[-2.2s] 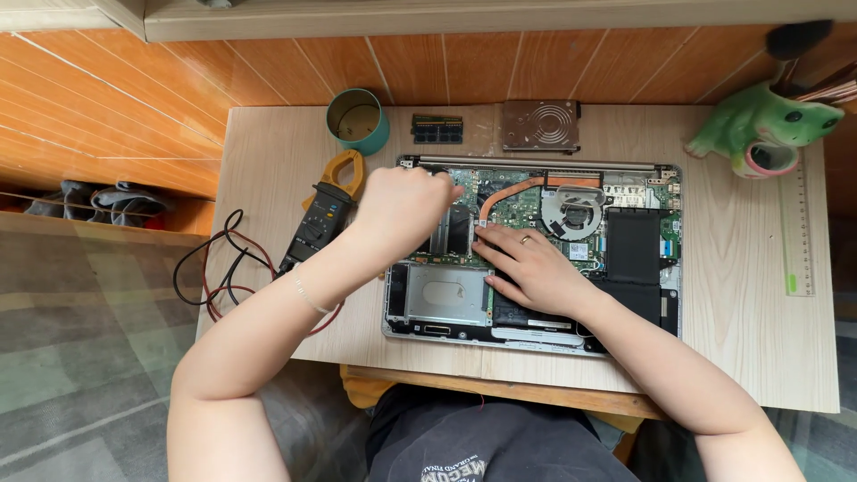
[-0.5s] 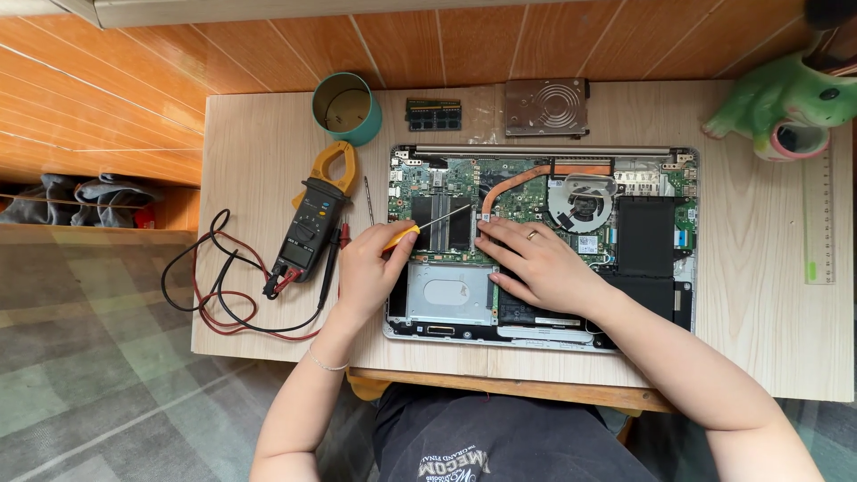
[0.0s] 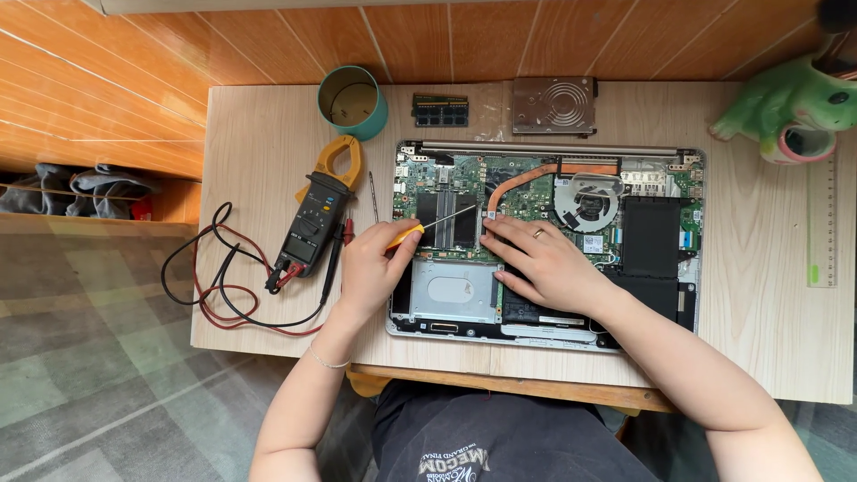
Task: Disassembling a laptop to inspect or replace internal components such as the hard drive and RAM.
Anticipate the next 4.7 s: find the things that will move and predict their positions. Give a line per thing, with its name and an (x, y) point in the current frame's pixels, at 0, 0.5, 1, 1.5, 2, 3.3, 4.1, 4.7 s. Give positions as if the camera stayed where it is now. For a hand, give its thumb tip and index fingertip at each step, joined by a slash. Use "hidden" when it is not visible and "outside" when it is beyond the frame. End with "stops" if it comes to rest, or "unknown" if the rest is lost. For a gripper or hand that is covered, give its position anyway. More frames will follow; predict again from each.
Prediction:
red and yellow handled screwdriver: (419, 229) (419, 230) (501, 208) (514, 197) (460, 210) hidden hidden hidden
left hand: (417, 234)/(415, 223) (418, 236)/(416, 225) (498, 212)/(498, 199) (516, 202)/(512, 191) (451, 216)/(454, 205) (514, 204)/(517, 188) (514, 181)/(504, 188) (531, 200)/(533, 188)

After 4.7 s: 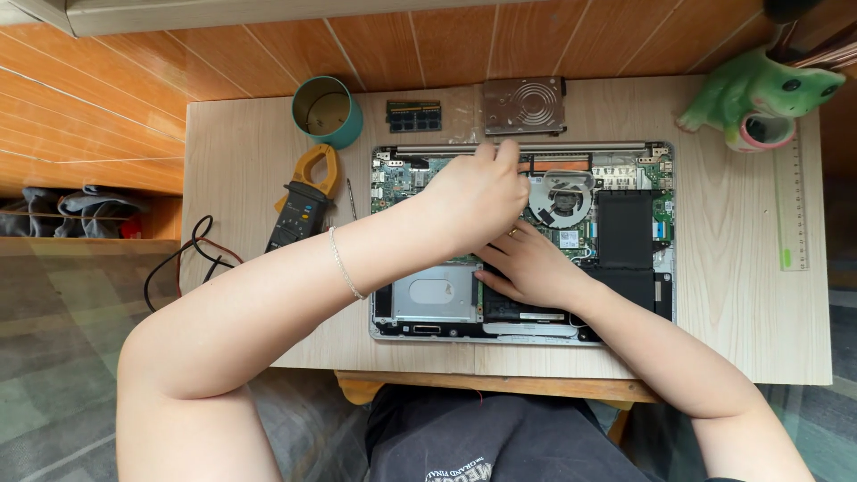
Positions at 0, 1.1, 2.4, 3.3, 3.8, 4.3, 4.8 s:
red and yellow handled screwdriver: hidden hidden hidden hidden hidden (451, 198) (494, 189)
left hand: (505, 201)/(507, 189) (490, 189)/(495, 170) (486, 192)/(486, 192) (495, 204)/(495, 195) (452, 178)/(422, 186) (447, 193)/(445, 193) (493, 194)/(487, 186)

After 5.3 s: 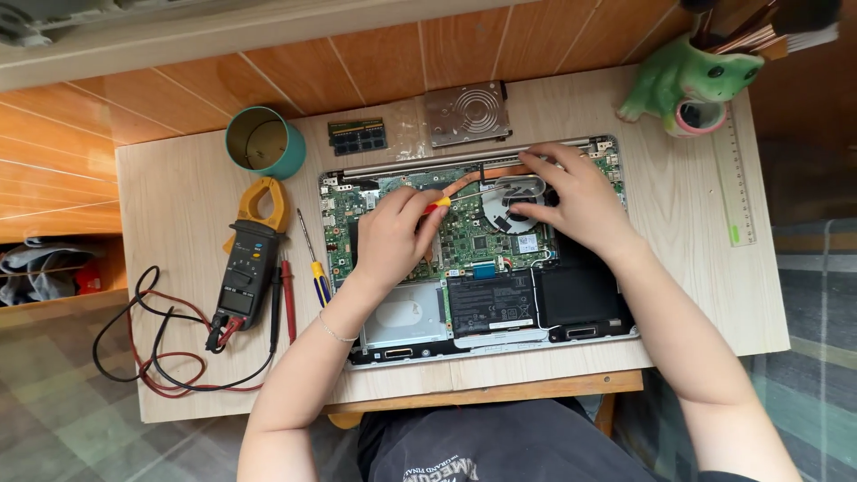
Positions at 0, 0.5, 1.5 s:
red and yellow handled screwdriver: (443, 202) (423, 206) (313, 228)
left hand: (444, 208)/(438, 196) (423, 212)/(416, 199) (303, 237)/(310, 226)
right hand: (515, 211)/(524, 156) (513, 203)/(514, 170) (476, 243)/(471, 226)

